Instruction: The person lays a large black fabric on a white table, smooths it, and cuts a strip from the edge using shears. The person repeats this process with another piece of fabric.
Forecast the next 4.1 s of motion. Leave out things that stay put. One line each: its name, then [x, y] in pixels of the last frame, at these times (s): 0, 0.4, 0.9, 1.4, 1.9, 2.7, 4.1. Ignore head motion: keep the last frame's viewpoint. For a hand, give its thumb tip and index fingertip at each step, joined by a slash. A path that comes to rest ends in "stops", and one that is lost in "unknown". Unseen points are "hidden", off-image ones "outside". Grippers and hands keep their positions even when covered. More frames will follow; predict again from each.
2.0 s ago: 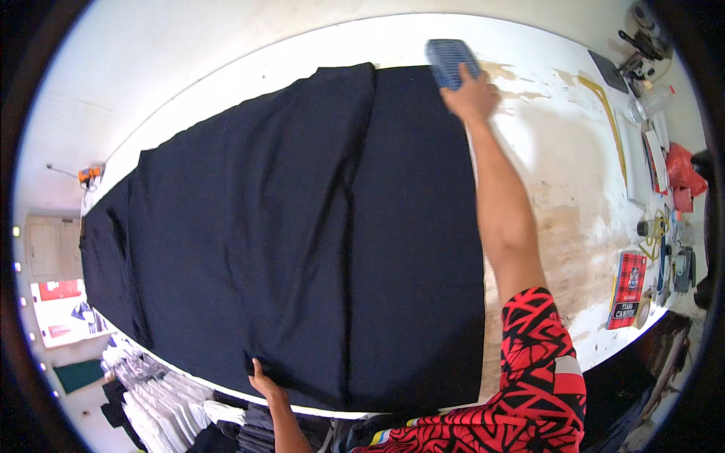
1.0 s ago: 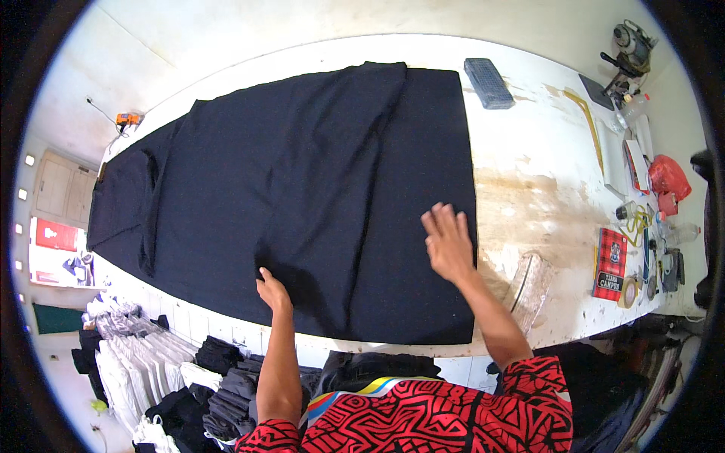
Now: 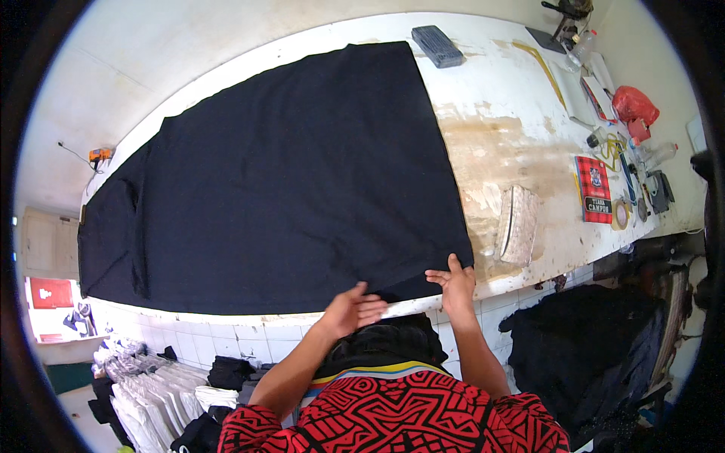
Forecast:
large black fabric: [289, 187] [262, 198] [272, 197] [267, 202] [280, 202] [297, 202] [254, 233]
left hand: [362, 286]/[373, 294] [190, 276]/[197, 276] [203, 301]/[209, 306] [172, 290]/[175, 299] [189, 296]/[187, 304] [196, 296]/[195, 302] [191, 294]/[197, 303]
right hand: [453, 254]/[451, 262] [473, 241]/[473, 242] [478, 261]/[480, 257] [488, 233]/[491, 243] [480, 243]/[484, 247] [473, 250]/[479, 254] [448, 244]/[463, 226]

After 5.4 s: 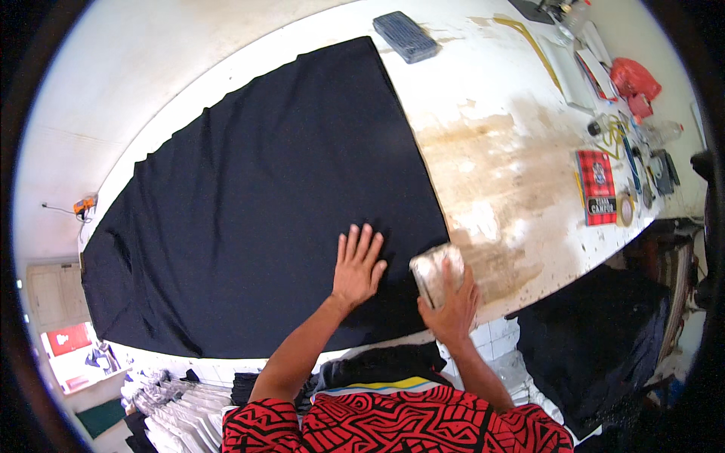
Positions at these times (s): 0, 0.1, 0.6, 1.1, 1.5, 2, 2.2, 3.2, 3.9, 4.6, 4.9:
large black fabric: [272, 215] [270, 208] [272, 170] [267, 161] [276, 146] [288, 155] [245, 221] stops
blue wrapped brick weight: [404, 36] [404, 36] [404, 36] [404, 36] [404, 36] [404, 36] [404, 36] [404, 36] [353, 46] [359, 52] [359, 52]
left hand: [386, 266]/[383, 240] [380, 238]/[372, 211] [341, 190]/[344, 176] [247, 99]/[239, 83] [234, 91]/[233, 89] [238, 93]/[239, 91] [260, 81]/[258, 70] [436, 182]/[431, 158] [427, 187]/[425, 169] [282, 344]/[263, 332] [248, 371]/[249, 360]
right hand: [428, 300]/[450, 261] [419, 302]/[444, 264] [377, 61]/[383, 61] [358, 48]/[364, 45] [381, 34]/[384, 39] [364, 35]/[370, 33] [330, 52]/[334, 42] [393, 92]/[392, 72] [349, 68]/[367, 42] [374, 138]/[392, 120] [196, 303]/[190, 289]

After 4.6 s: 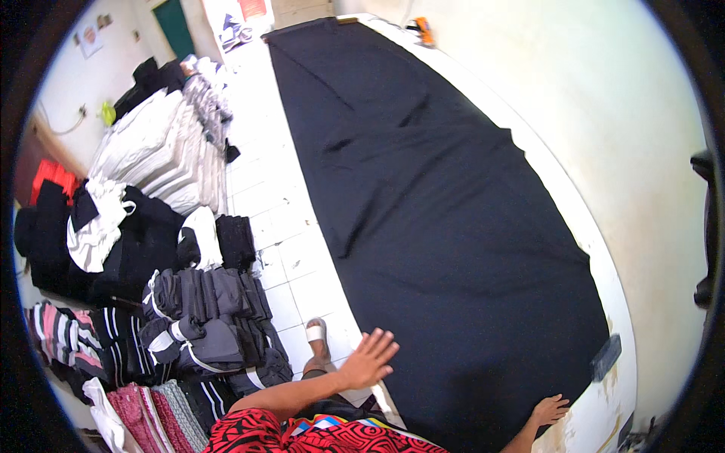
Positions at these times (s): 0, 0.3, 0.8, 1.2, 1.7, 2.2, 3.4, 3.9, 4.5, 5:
large black fabric: [436, 226] [436, 226] [348, 105] [330, 70] [321, 55] [314, 30] [300, 21] [315, 43] [302, 20] [307, 31]
left hand: [387, 370]/[394, 346] [330, 322]/[340, 317] [248, 200]/[251, 199] [230, 155]/[232, 158] [255, 74]/[260, 77] [279, 31]/[280, 30] [280, 22]/[282, 23] [274, 40]/[274, 42] [276, 34]/[279, 32] [274, 32]/[277, 34]
right hand: [558, 394]/[567, 400] [436, 279]/[450, 270] [298, 158]/[308, 148] [306, 92]/[305, 94] [326, 58]/[332, 61] [312, 42]/[319, 42] [284, 39]/[290, 42] [264, 42]/[264, 44] [280, 27]/[282, 29] [268, 44]/[268, 45]

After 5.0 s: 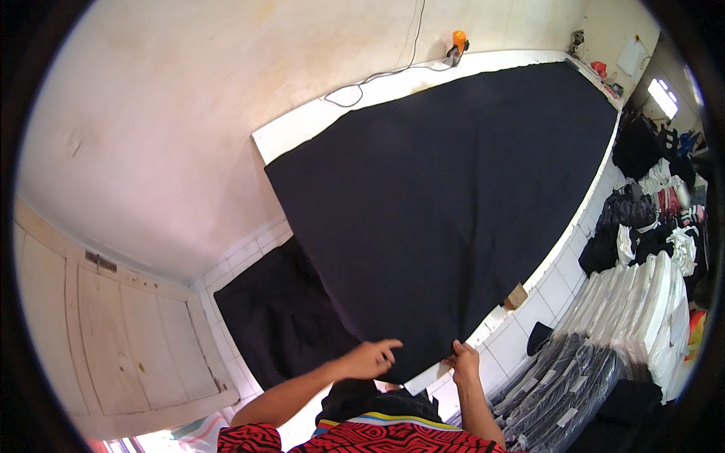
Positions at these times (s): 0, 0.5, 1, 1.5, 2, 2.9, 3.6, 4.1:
large black fabric: [442, 204] [431, 179] [446, 147] [452, 119] [456, 169] [448, 180] [463, 197] [463, 205]
left hand: [385, 359]/[395, 341] [289, 174]/[280, 162] [299, 90]/[301, 95] [265, 45]/[275, 52] [281, 125]/[279, 132] [275, 124]/[272, 129] [310, 200]/[298, 191] [402, 362]/[408, 351]
right hand: [454, 340]/[449, 344] [472, 344]/[467, 346] [517, 303]/[504, 310] [592, 314]/[579, 312] [483, 338]/[471, 343] [479, 345]/[467, 353] [457, 340]/[453, 348] [446, 336]/[449, 333]

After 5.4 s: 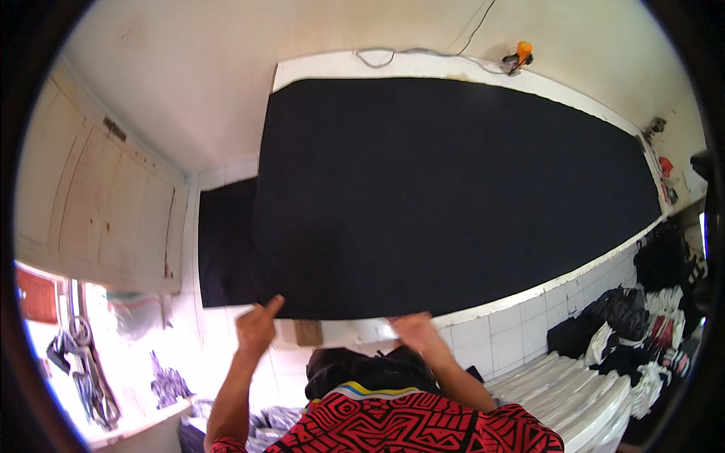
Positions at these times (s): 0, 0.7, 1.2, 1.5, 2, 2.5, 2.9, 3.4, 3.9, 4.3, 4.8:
large black fabric: [431, 193] [443, 209] [443, 215] [454, 212] [487, 200] [544, 201] [550, 189] [579, 191] [601, 187] [610, 186] [621, 180]
left hand: [263, 314]/[278, 298] [312, 331]/[319, 315] [350, 332]/[358, 312] [358, 278]/[348, 260] [421, 272]/[410, 252] [529, 245]/[526, 226] [531, 248]/[527, 230] [583, 226]/[580, 210] [607, 229]/[605, 216] [617, 226]/[614, 215] [632, 224]/[630, 215]
right hand: [398, 319]/[393, 308] [529, 269]/[526, 269] [528, 274]/[523, 276] [526, 277]/[522, 277] [561, 258]/[558, 260] [586, 247]/[581, 251] [593, 243]/[587, 248] [612, 239]/[609, 242] [629, 230]/[626, 233] [634, 225]/[631, 231] [640, 224]/[638, 229]

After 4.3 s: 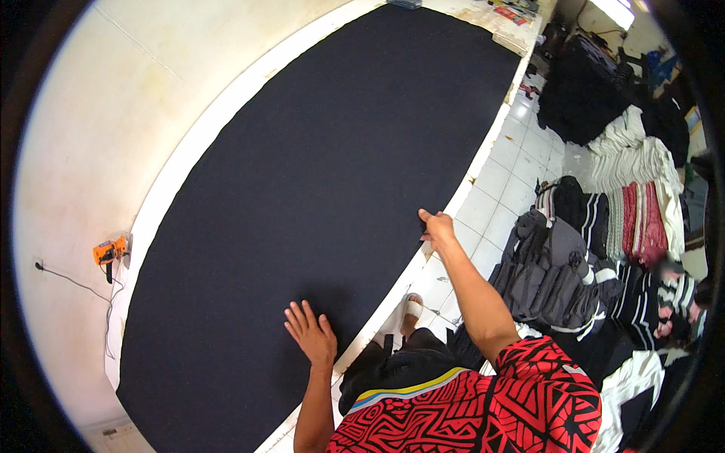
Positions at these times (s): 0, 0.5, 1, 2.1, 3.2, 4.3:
large black fabric: [306, 215] [339, 153] [359, 130] [338, 100] stops
left hand: [323, 320]/[305, 307] [389, 247]/[375, 228] [427, 205]/[412, 189] [292, 96]/[276, 95] [245, 128]/[231, 129] [217, 184]/[198, 191]
right hand: [420, 213]/[428, 219] [458, 165]/[461, 173] [483, 135]/[487, 141] [359, 35]/[362, 28] [291, 72]/[290, 66] [229, 146]/[222, 140]

